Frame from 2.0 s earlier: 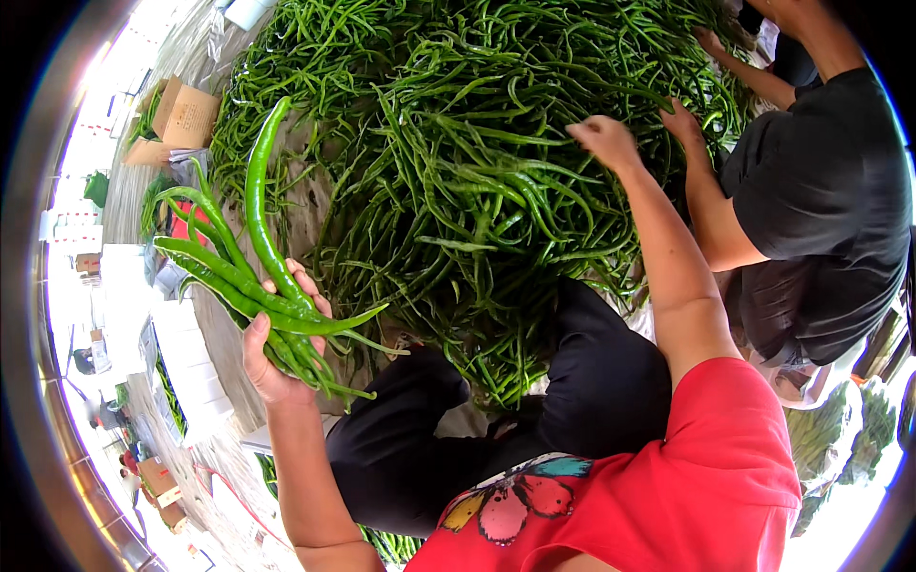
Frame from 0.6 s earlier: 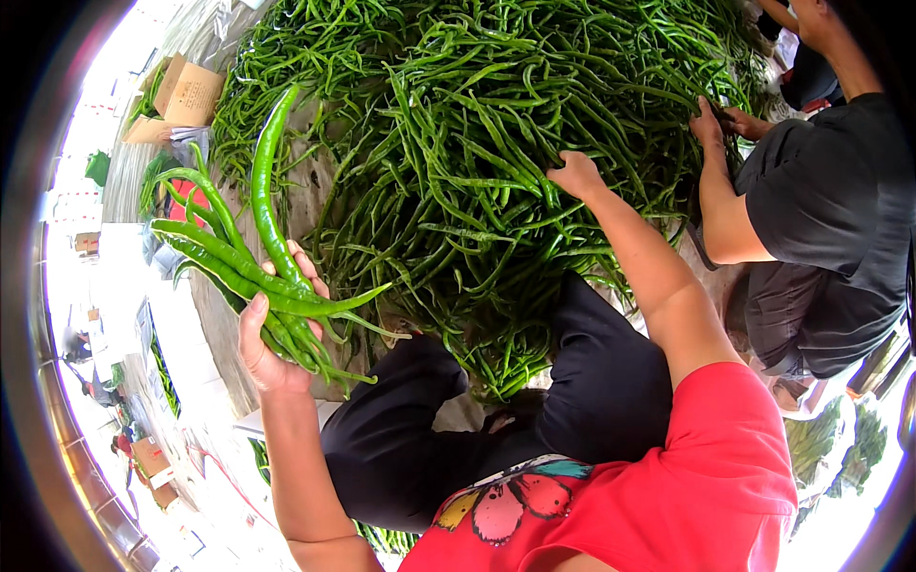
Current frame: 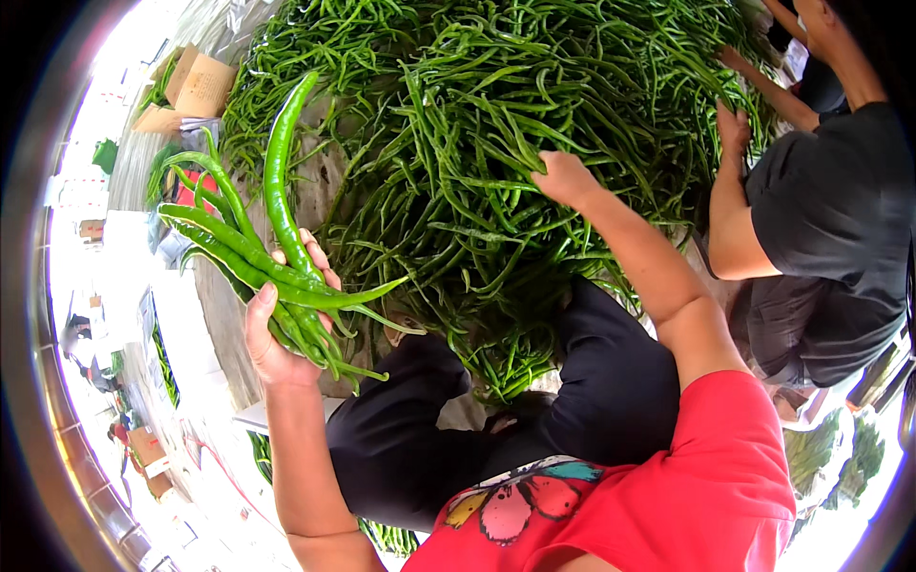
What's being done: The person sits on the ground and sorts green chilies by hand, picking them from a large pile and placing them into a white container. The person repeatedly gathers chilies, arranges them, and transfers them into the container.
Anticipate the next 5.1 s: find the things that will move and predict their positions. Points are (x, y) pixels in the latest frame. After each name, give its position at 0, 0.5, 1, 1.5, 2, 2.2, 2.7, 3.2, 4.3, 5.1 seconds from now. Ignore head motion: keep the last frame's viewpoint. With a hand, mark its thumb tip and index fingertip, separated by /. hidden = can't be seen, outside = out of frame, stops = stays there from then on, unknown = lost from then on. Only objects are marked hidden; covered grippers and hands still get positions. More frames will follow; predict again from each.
bunch of long green chilies: (272, 266) (265, 276) (268, 275) (269, 275) (265, 279) (256, 280) (264, 272) (257, 283) (272, 274) (255, 291)
bunch of long green chilies: (535, 160) (577, 125) (640, 152) (582, 167) (681, 120) (604, 102) (485, 124) (632, 39) (474, 145) (554, 139)
left hand: (266, 287)/(280, 254) (262, 295)/(277, 260) (262, 293)/(280, 258) (261, 293)/(276, 261) (263, 295)/(279, 257) (256, 295)/(271, 258) (264, 294)/(279, 256) (251, 300)/(270, 262) (282, 292)/(292, 256) (267, 307)/(277, 270)
right hand: (531, 175)/(541, 164) (563, 132)/(566, 122) (622, 160)/(625, 163) (572, 181)/(574, 173) (689, 95)/(676, 86) (582, 111)/(600, 107) (489, 138)/(499, 126) (610, 51)/(630, 44) (490, 166)/(496, 154) (556, 161)/(565, 148)

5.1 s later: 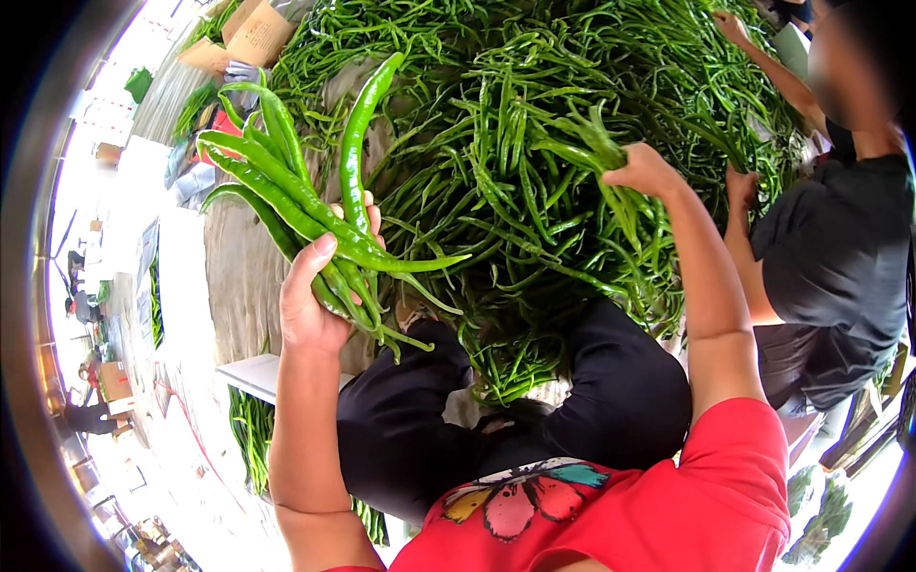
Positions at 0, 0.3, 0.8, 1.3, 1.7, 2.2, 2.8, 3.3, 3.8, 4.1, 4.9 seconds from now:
bunch of long green chilies: (315, 220) (323, 218) (331, 208) (341, 202) (324, 213) (329, 213) (343, 204) (327, 214) (329, 213) (321, 207) (329, 207)
bunch of long green chilies: (608, 160) (692, 176) (568, 180) (669, 161) (601, 196) (584, 193) (566, 189) (602, 219) (670, 169) (664, 174) (607, 197)
left hand: (326, 238)/(342, 207) (333, 235)/(351, 205) (342, 226)/(355, 198) (349, 222)/(367, 190) (334, 232)/(350, 202) (334, 232)/(352, 198) (354, 223)/(368, 195) (342, 234)/(356, 203) (345, 234)/(358, 202) (335, 233)/(349, 203) (344, 223)/(359, 196)
right hand: (607, 180)/(616, 170) (676, 189)/(679, 181) (571, 198)/(578, 185) (657, 173)/(660, 165) (596, 210)/(611, 204) (575, 204)/(583, 200) (548, 191)/(543, 181) (594, 234)/(580, 213) (656, 170)/(649, 162) (650, 156)/(654, 164) (613, 221)/(608, 200)

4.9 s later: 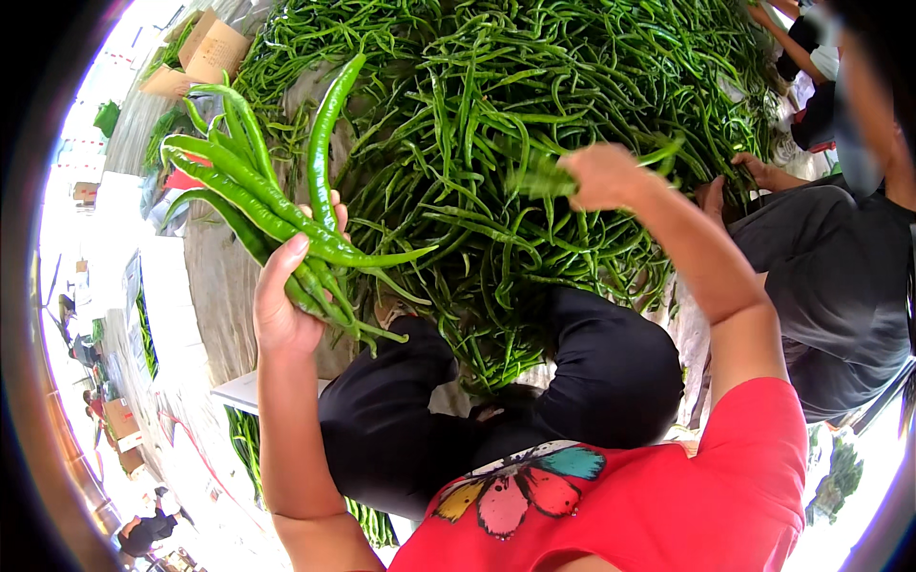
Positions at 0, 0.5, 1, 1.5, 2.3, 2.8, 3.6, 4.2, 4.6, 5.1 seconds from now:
bunch of long green chilies: (282, 222) (260, 234) (239, 260) (248, 239) (263, 223) (241, 220) (185, 217) (195, 338) (219, 501) (262, 531)
bunch of long green chilies: (572, 174) (551, 211) (549, 202) (628, 119) (563, 110) (593, 122) (422, 127) (565, 49) (574, 123) (593, 94)
left hand: (296, 236)/(310, 207) (283, 247)/(292, 219) (267, 263)/(276, 230) (267, 253)/(283, 219) (280, 240)/(296, 208) (262, 247)/(279, 213) (223, 265)/(243, 233) (224, 315)/(231, 271) (228, 491)/(214, 454) (289, 511)/(281, 501)
right hand: (581, 198)/(575, 178) (576, 221)/(550, 208) (559, 222)/(543, 201) (647, 87)/(647, 86) (543, 103)/(554, 98) (614, 72)/(603, 73) (423, 138)/(429, 130) outside (552, 81)/(565, 58) (571, 59)/(589, 38)

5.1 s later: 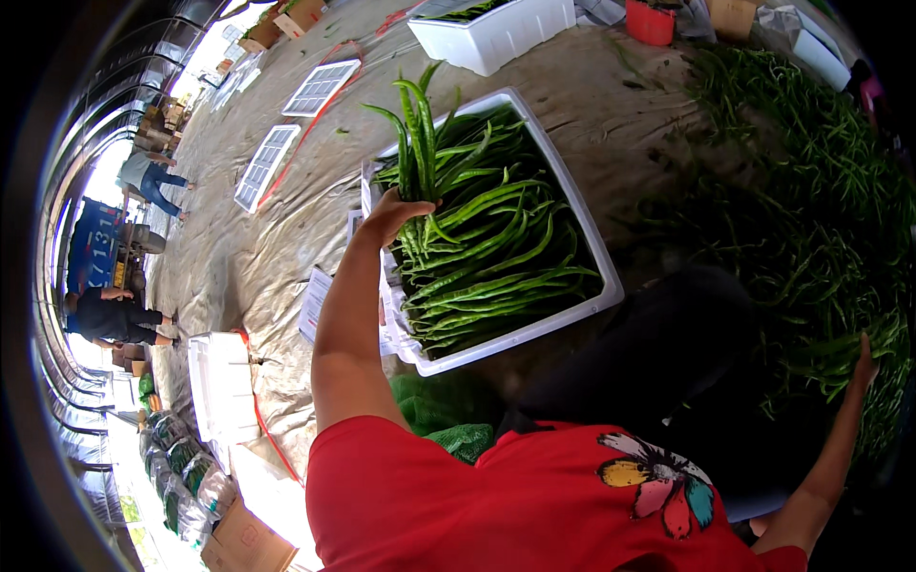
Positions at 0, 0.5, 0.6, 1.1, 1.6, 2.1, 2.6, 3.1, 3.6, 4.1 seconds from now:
bunch of long green chilies: (418, 172) (457, 190) (457, 190) hidden hidden hidden hidden hidden hidden hidden
bunch of long green chilies: (842, 357) (841, 380) (853, 389) (881, 307) (827, 279) (685, 112) (420, 141) (430, 168) (442, 173) hidden
left hand: (432, 208)/(435, 193) (436, 203)/(426, 166) (466, 200)/(446, 164) (792, 270)/(789, 275) (853, 284)/(854, 300) (719, 152)/(722, 134) (406, 170)/(399, 138) (414, 159)/(403, 142) (418, 150)/(415, 148) (441, 161)/(448, 159)
right hand: (864, 335)/(872, 339) (866, 362)/(872, 360) (873, 373)/(881, 365) (911, 323)/(913, 313) (811, 350)/(816, 341) (825, 304)/(845, 269) (827, 364)/(835, 345) (821, 370)/(827, 358) (813, 363)/(816, 356) (813, 375)/(813, 371)

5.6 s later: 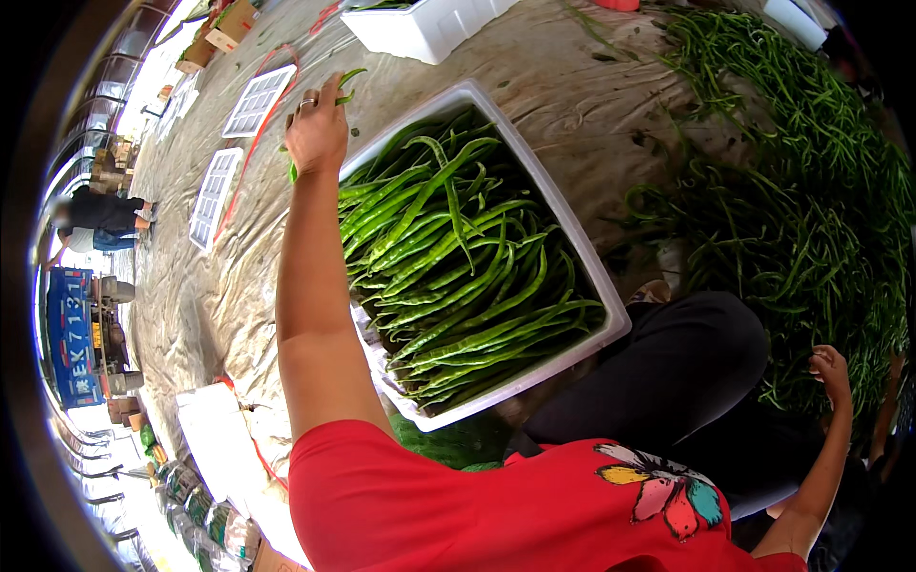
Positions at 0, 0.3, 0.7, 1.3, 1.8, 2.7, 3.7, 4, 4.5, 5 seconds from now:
curved green chili: (322, 103) (386, 132) hidden hidden hidden hidden hidden hidden hidden hidden
long green chili with hooked tip: (454, 203) (454, 203) (439, 206) (396, 193) (409, 167) (402, 195) hidden hidden hidden hidden
left hand: (340, 100)/(338, 77) (397, 131)/(388, 105) (450, 199)/(434, 182) (374, 156)/(372, 145) (425, 170)/(417, 157) (372, 152)/(364, 138) (363, 176)/(356, 166) (317, 185)/(319, 180) (307, 215)/(314, 204) (349, 214)/(329, 212)

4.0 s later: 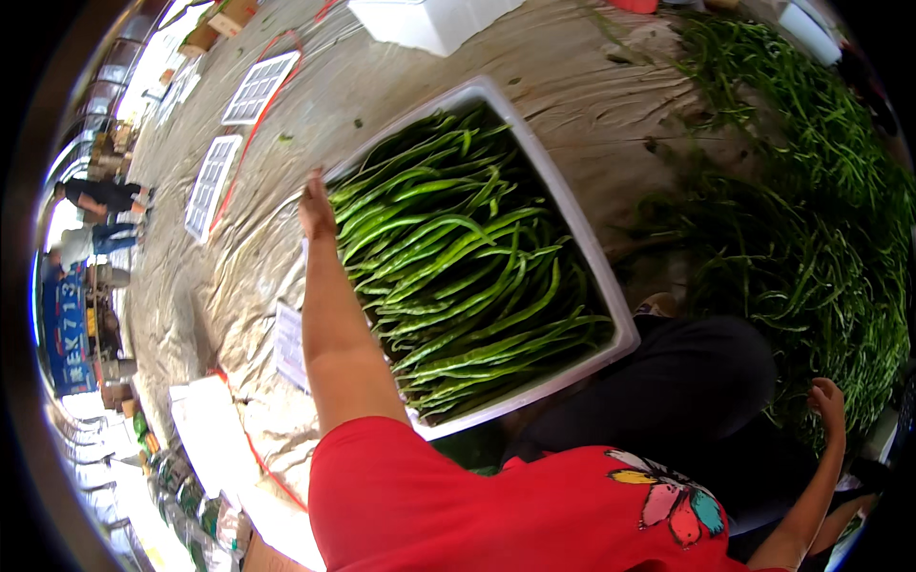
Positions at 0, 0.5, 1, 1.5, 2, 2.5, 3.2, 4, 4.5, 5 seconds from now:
slender green chili: hidden hidden hidden hidden hidden hidden hidden hidden (550, 325) (521, 313)
left hand: (318, 179)/(320, 173) (306, 210)/(314, 198) (351, 211)/(329, 207) (362, 212)/(352, 186) (359, 205)/(352, 192) (357, 206)/(352, 196) (424, 180)/(409, 154) (482, 324)/(483, 310) (543, 335)/(549, 319) (510, 325)/(514, 308)

